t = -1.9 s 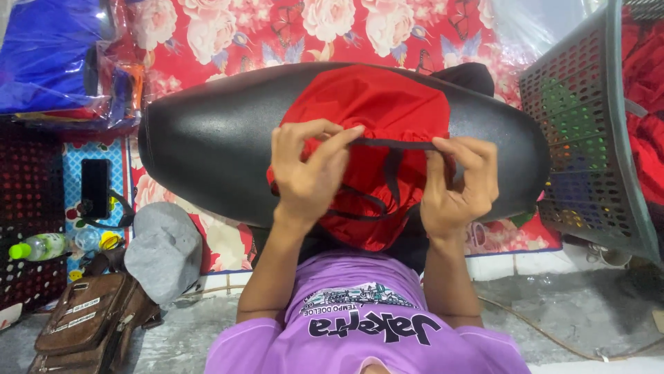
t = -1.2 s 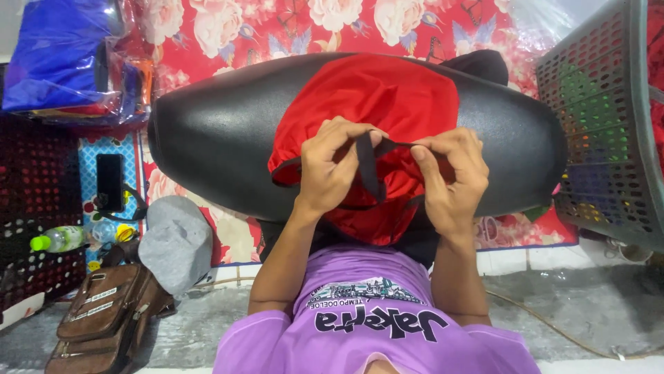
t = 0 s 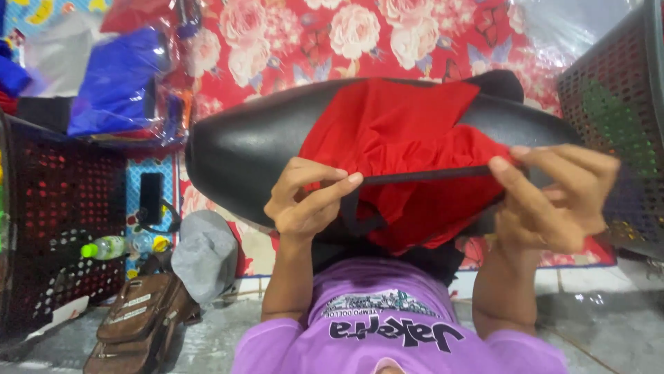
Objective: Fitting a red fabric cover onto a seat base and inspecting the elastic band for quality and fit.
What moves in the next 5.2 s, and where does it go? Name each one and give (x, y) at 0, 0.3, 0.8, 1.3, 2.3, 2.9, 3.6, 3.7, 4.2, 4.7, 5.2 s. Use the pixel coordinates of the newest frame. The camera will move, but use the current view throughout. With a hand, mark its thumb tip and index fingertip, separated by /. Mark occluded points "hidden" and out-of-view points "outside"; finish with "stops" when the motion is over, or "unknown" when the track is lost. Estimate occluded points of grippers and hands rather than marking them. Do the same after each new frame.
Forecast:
red fabric seat cover with black elastic trim: (403, 161) (396, 157) (395, 158) (389, 156) (393, 156) (401, 152) (389, 150) (387, 150) (380, 156) (387, 154) (381, 150)
left hand: (346, 171)/(355, 180) (324, 156)/(331, 162) (349, 175)/(363, 165) (365, 156)/(367, 154) (376, 177)/(362, 158) (357, 150)/(361, 160) (353, 158)/(355, 157) (360, 160)/(365, 156) (339, 155)/(342, 168) (338, 157)/(353, 160) (379, 154)/(397, 164)
right hand: (546, 235)/(490, 166) (499, 145)/(475, 147) (460, 152)/(459, 150) (435, 159)/(435, 156) (446, 161)/(454, 173) (477, 159)/(471, 169) (460, 158)/(461, 155) (447, 160)/(444, 151) (458, 172)/(446, 184) (462, 164)/(455, 181) (452, 173)/(444, 187)

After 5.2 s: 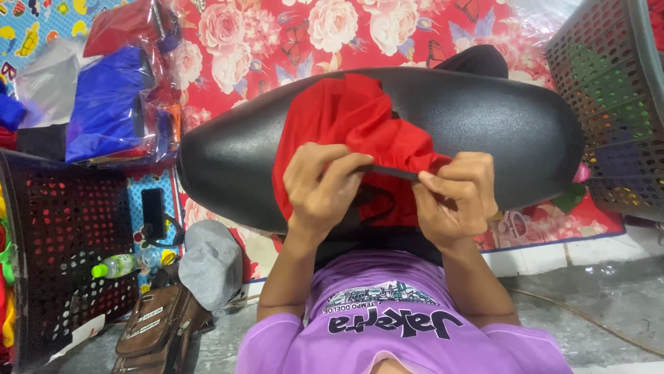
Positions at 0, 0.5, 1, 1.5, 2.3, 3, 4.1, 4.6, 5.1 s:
red fabric seat cover with black elastic trim: (355, 143) (365, 142) (383, 142) (376, 143) (358, 146) (362, 138) (359, 140) (353, 144) (338, 138)
left hand: (352, 148)/(371, 156) (384, 158)/(387, 172) (332, 140)/(333, 151) (352, 147)/(356, 145) (357, 167)/(354, 159) (383, 145)/(391, 155) (327, 127)/(328, 121) (300, 129)/(310, 137) (305, 142)/(318, 150)
right hand: (431, 159)/(423, 174) (412, 153)/(410, 171) (464, 125)/(470, 138) (447, 140)/(446, 146) (415, 165)/(418, 162) (434, 155)/(431, 169) (403, 112)/(407, 106) (420, 121)/(417, 139) (438, 127)/(427, 141)

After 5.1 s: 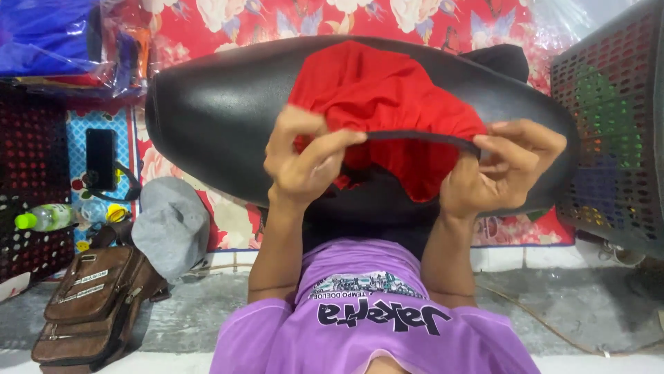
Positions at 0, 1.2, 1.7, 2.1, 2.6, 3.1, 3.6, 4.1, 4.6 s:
red fabric seat cover with black elastic trim: (380, 118) (426, 115) (433, 118) (424, 118) (410, 118) (398, 118) (404, 117) (413, 117) (441, 132)
left hand: (340, 115)/(358, 129) (412, 111)/(428, 127) (377, 108)/(382, 118) (348, 98)/(351, 105) (381, 114)/(385, 106) (355, 105)/(352, 123) (361, 109)/(369, 124) (444, 134)/(450, 154) (386, 134)/(381, 149)
right hand: (488, 127)/(480, 142) (475, 127)/(479, 136) (499, 126)/(503, 133) (515, 122)/(520, 130) (447, 129)/(459, 114) (466, 120)/(458, 145) (482, 133)/(475, 155) (472, 130)/(465, 158) (526, 159)/(525, 168)

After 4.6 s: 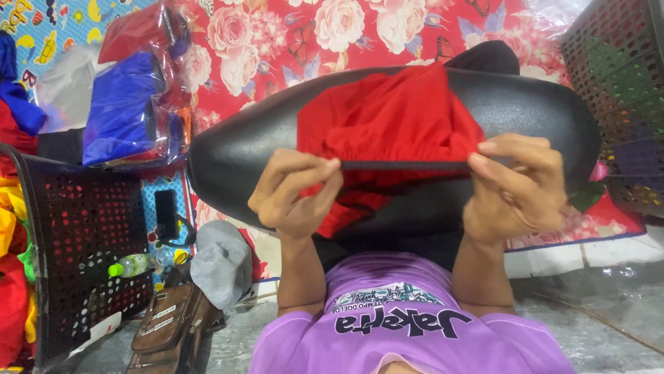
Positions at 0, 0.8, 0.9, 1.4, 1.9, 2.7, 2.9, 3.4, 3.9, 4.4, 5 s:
red fabric seat cover with black elastic trim: (384, 143) (377, 147) (377, 147) (368, 149) (371, 151) (371, 139) (369, 138) (372, 139) (401, 143) (388, 147) (390, 153)
left hand: (340, 154)/(332, 168) (298, 128)/(295, 135) (299, 128)/(295, 136) (337, 167)/(336, 165) (320, 141)/(322, 149) (379, 148)/(383, 138) (354, 125)/(376, 132) (382, 131)/(391, 153) (350, 148)/(346, 162) (319, 141)/(313, 148) (349, 152)/(349, 147)
right hand: (471, 152)/(474, 160) (464, 106)/(474, 105) (462, 108)/(471, 105) (419, 147)/(419, 149) (443, 125)/(438, 140) (433, 140)/(429, 156) (420, 138)/(417, 155) (433, 137)/(424, 152) (469, 134)/(465, 144) (461, 115)/(465, 122) (422, 149)/(425, 142)

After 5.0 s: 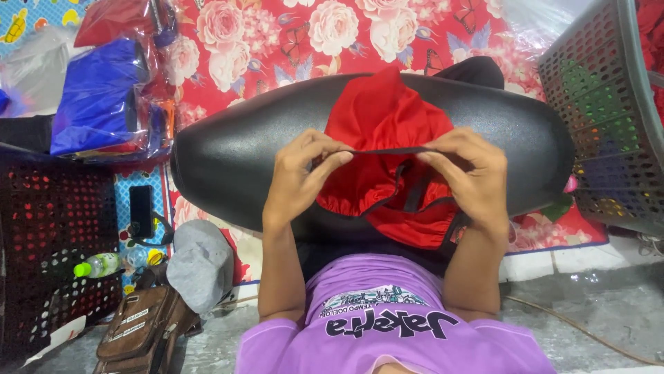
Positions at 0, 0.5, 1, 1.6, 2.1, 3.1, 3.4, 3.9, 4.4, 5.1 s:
red fabric seat cover with black elastic trim: (390, 156) (388, 157) (390, 152) (387, 152) (392, 152) (385, 152) (382, 153) (372, 157) (373, 151) (388, 151)
left hand: (350, 153)/(350, 148) (328, 141)/(332, 151) (337, 146)/(341, 150) (370, 136)/(375, 135) (353, 135)/(357, 140) (395, 151)/(396, 140) (371, 147)/(369, 154) (348, 142)/(358, 165) (341, 148)/(346, 154) (369, 139)/(366, 140)
right hand: (420, 153)/(423, 147) (454, 135)/(448, 148) (441, 143)/(440, 152) (420, 168)/(419, 153) (463, 127)/(460, 135) (447, 138)/(450, 138) (421, 145)/(415, 142) (425, 155)/(419, 169) (422, 146)/(423, 150) (419, 171)/(425, 155)

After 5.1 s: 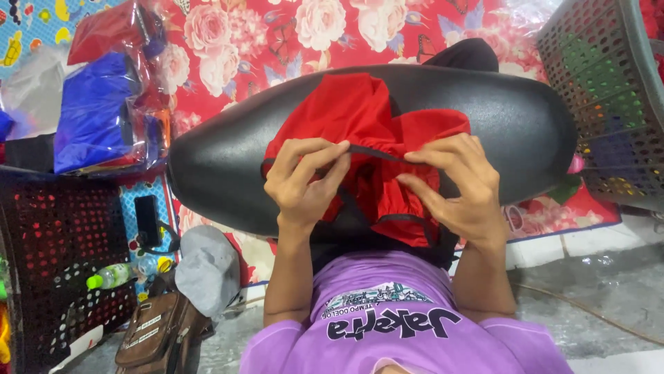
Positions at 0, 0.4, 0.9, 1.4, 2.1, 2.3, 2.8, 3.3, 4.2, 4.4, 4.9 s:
red fabric seat cover with black elastic trim: (368, 152) (362, 153) (347, 156) (339, 166) (329, 166) (329, 169) (331, 164) (321, 169) stops
left hand: (348, 141)/(344, 143) (329, 151)/(332, 164) (304, 152)/(311, 156) (252, 163)/(254, 175) (301, 183)/(300, 187) (305, 193)/(305, 191) (277, 174)/(284, 185) (280, 176)/(286, 184) (268, 176)/(272, 187) (291, 180)/(294, 185) (361, 171)/(363, 172)
right hand: (402, 169)/(406, 153) (464, 138)/(448, 164) (418, 141)/(426, 161) (500, 135)/(491, 167) (408, 175)/(425, 181) (397, 189)/(415, 187) (436, 146)/(450, 139) (388, 153)/(382, 166) (426, 148)/(423, 162) (393, 158)/(386, 161) (387, 173)/(382, 184)

